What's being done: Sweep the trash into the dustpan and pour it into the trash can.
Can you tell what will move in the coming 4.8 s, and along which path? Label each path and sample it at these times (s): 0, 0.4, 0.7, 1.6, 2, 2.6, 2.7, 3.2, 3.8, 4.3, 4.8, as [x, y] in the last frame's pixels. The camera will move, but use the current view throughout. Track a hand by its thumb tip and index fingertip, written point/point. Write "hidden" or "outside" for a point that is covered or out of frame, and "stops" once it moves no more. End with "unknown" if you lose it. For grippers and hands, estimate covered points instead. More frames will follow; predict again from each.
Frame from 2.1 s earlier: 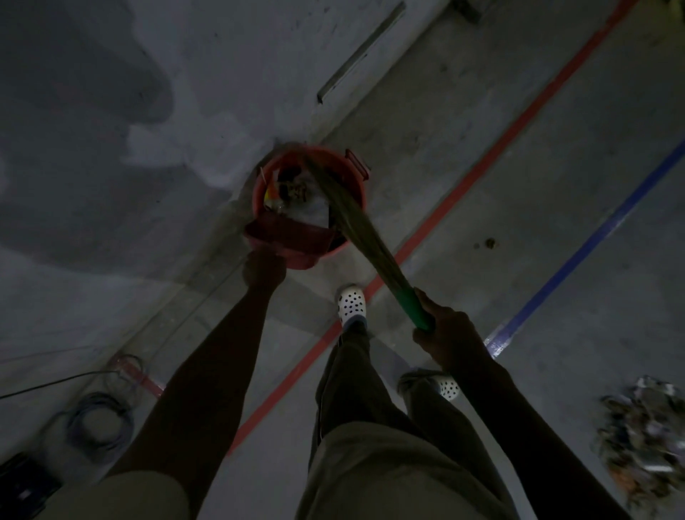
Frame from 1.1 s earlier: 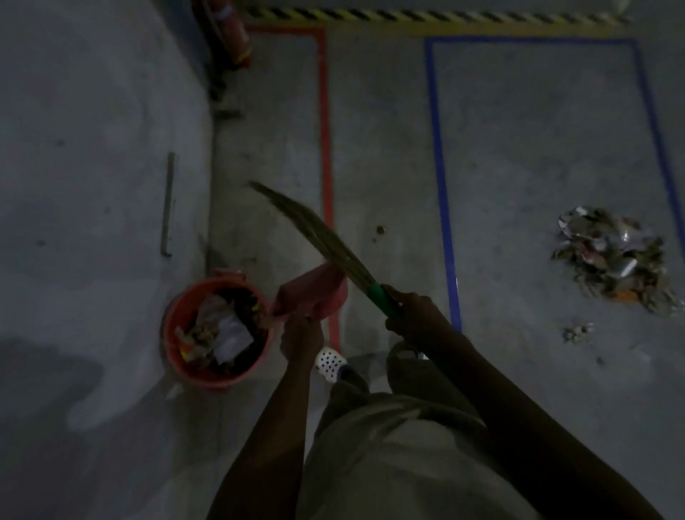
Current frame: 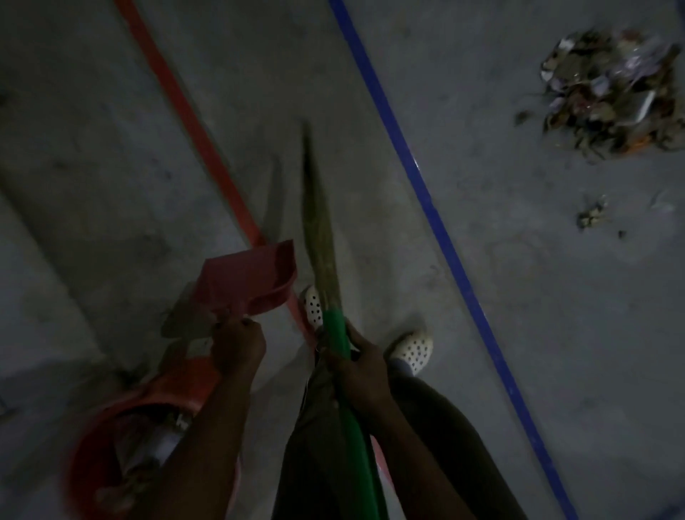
red plastic dustpan: [247, 280] [261, 277] [277, 269] [440, 129] [547, 100] [594, 103] [602, 121] [629, 113] [651, 164] [677, 180] outside
grass broom with green handle: [333, 313] [398, 313] [358, 336] [490, 201] [602, 168] [671, 179] [667, 194] [643, 166] [642, 241] outside [682, 292]
left hand: [243, 319]/[227, 306] [254, 310]/[245, 290] [260, 326]/[253, 295] [416, 147]/[413, 131] [525, 109]/[523, 94] [574, 107]/[567, 103] [575, 116]/[575, 112] [599, 94]/[608, 92] [628, 149]/[630, 146] [658, 165]/[656, 162] outside
right hand: [322, 348]/[333, 318] [384, 316]/[393, 307] [347, 375]/[370, 333] [495, 224]/[505, 205] [589, 190]/[605, 177] [651, 188]/[679, 190] [647, 195]/[673, 203] [633, 148]/[631, 174] [635, 232]/[633, 246] outside outside/[680, 291]

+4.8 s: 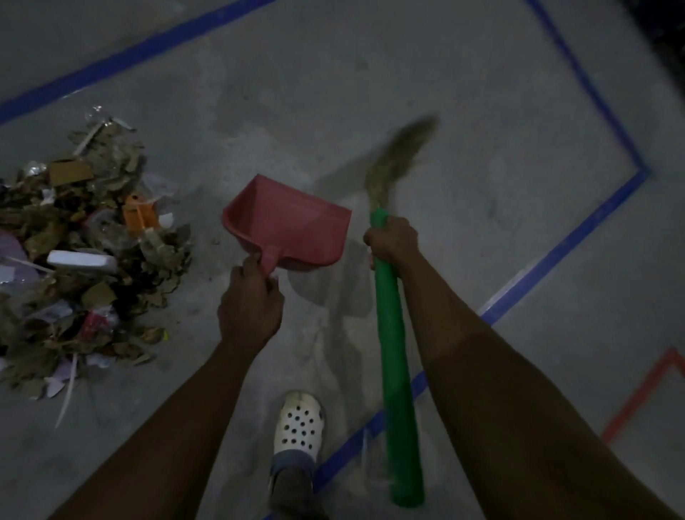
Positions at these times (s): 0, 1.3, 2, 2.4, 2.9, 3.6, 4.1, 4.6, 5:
red plastic dustpan: [287, 224] [60, 484] [96, 417] [98, 415] [104, 407] [103, 403] [103, 400] [87, 403] [66, 413]
grass broom with green handle: [383, 252] [230, 374] [204, 372] [193, 369] [197, 378] [190, 372] [208, 387] [175, 383] [167, 451]
left hand: [267, 277]/[255, 255] outside [115, 453]/[112, 454] [102, 441]/[105, 439] [115, 423]/[116, 423] [112, 420]/[117, 421] [104, 422]/[104, 420] [80, 431]/[75, 428] [59, 435]/[57, 435]
right hand: [359, 242]/[376, 235] [225, 437]/[257, 368] [211, 401]/[219, 365] [199, 397]/[207, 360] [203, 409]/[214, 369] [195, 401]/[204, 360] [219, 417]/[225, 379] [193, 412]/[191, 373] [193, 478]/[185, 440]

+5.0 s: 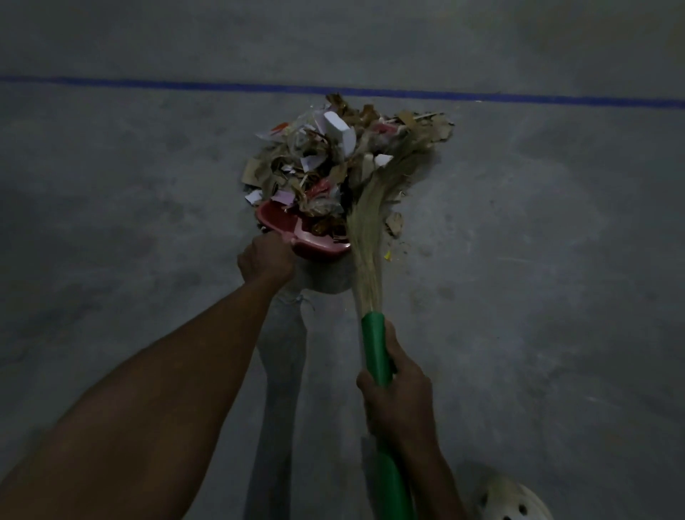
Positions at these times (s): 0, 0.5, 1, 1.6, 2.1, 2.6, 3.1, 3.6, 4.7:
red plastic dustpan: [305, 229] [315, 230] [308, 226] [296, 222] [291, 220] [289, 220] [283, 224] stops
grass broom with green handle: [372, 316] [448, 306] [412, 221] [383, 288] [381, 238] [379, 296] [334, 280] [337, 273] [318, 304]
pile of paper and plastic trash: [330, 163] [330, 163] [333, 168] [327, 170] [329, 170] [321, 175] [316, 177] [313, 179] [324, 179]
left hand: [288, 240]/[278, 246] [285, 247]/[277, 244] [271, 240]/[263, 240] [257, 228]/[248, 229] [244, 229]/[233, 230] [244, 224]/[230, 225] [244, 229]/[237, 223] stops
right hand: [368, 381]/[399, 320] [431, 373]/[472, 312] [407, 261]/[426, 222] [386, 352]/[403, 286] [377, 280]/[398, 239] [376, 354]/[397, 295] [331, 330]/[353, 281] [324, 336]/[356, 268] [317, 356]/[334, 295]

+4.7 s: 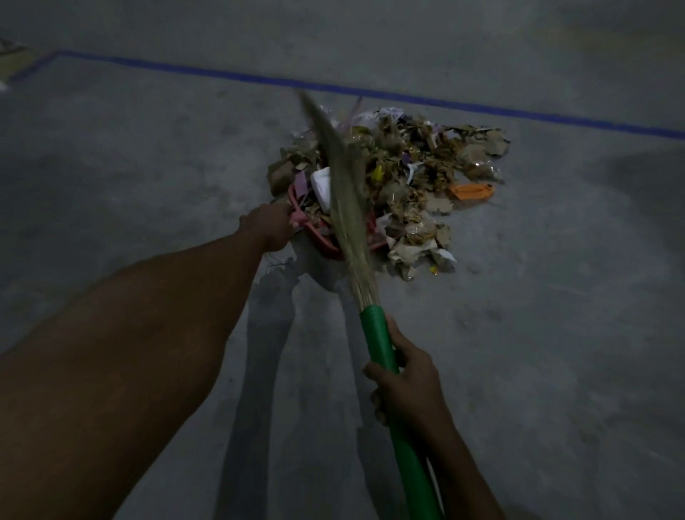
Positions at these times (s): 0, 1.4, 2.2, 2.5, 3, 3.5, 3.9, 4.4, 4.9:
red plastic dustpan: [332, 222] [335, 225] [350, 199] [377, 176] [390, 191] [450, 99] hidden hidden hidden
grass broom with green handle: [371, 311] [384, 274] [380, 286] [411, 278] [432, 299] [508, 192] hidden hidden hidden
pile of paper and plastic trash: [377, 182] [375, 189] [371, 167] [391, 142] [408, 159] [468, 63] hidden hidden hidden
left hand: [296, 225]/[286, 218] [300, 232]/[292, 216] [313, 204]/[304, 198] [341, 180]/[336, 169] [354, 193]/[343, 187] [407, 98]/[391, 94] unknown
right hand: [365, 366]/[389, 304] [369, 328]/[396, 279] [364, 348]/[399, 290] [390, 349]/[432, 281] [410, 364]/[453, 301] [499, 267]/[539, 195] unknown

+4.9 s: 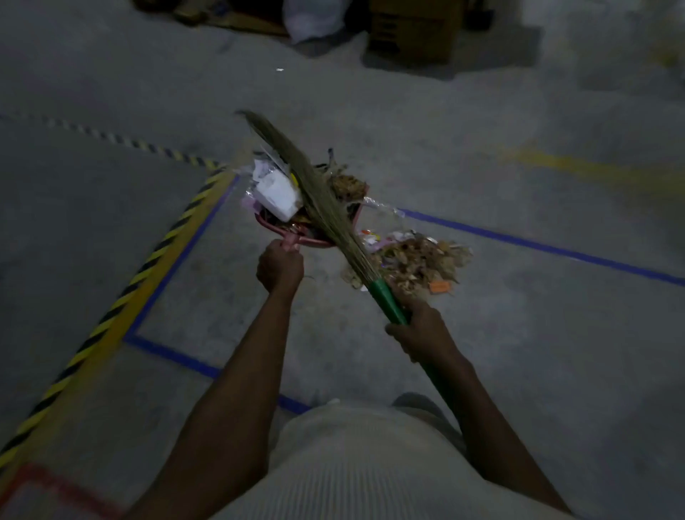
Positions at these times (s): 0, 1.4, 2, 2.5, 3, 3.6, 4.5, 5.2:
red plastic dustpan: [308, 212] outside outside outside outside outside outside outside
grass broom with green handle: [377, 284] outside outside outside outside outside outside outside
pile of paper and plastic trash: [303, 193] outside outside outside outside outside outside outside
left hand: [291, 249]/[282, 249] outside outside outside outside outside outside outside
right hand: [388, 327]/[388, 281] outside outside outside outside outside outside outside

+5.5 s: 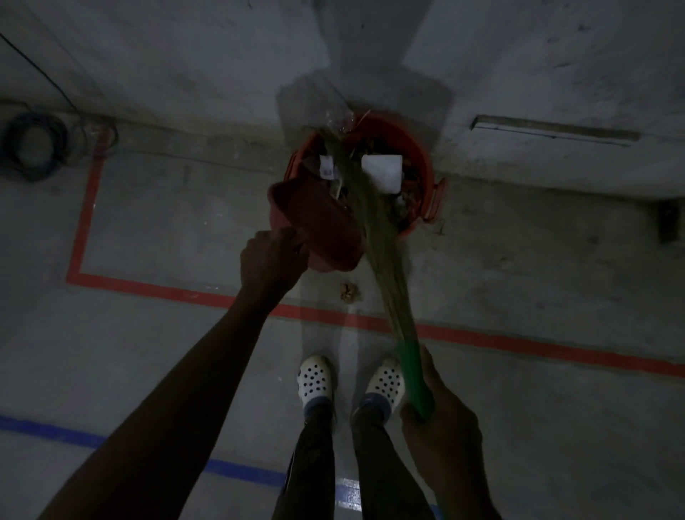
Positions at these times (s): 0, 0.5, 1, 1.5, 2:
red plastic dustpan: [316, 223] [288, 217] [316, 244] [287, 267] [265, 377]
grass broom with green handle: [408, 344] [371, 314] [358, 318] [444, 411] [416, 437]
left hand: [303, 246]/[298, 250] [278, 238]/[272, 237] [302, 270]/[302, 270] [268, 321]/[264, 306] [264, 427]/[254, 422]
right hand: [402, 402]/[428, 341] [359, 370]/[385, 307] [345, 377]/[377, 317] [448, 500]/[464, 428] [445, 494]/[436, 429]

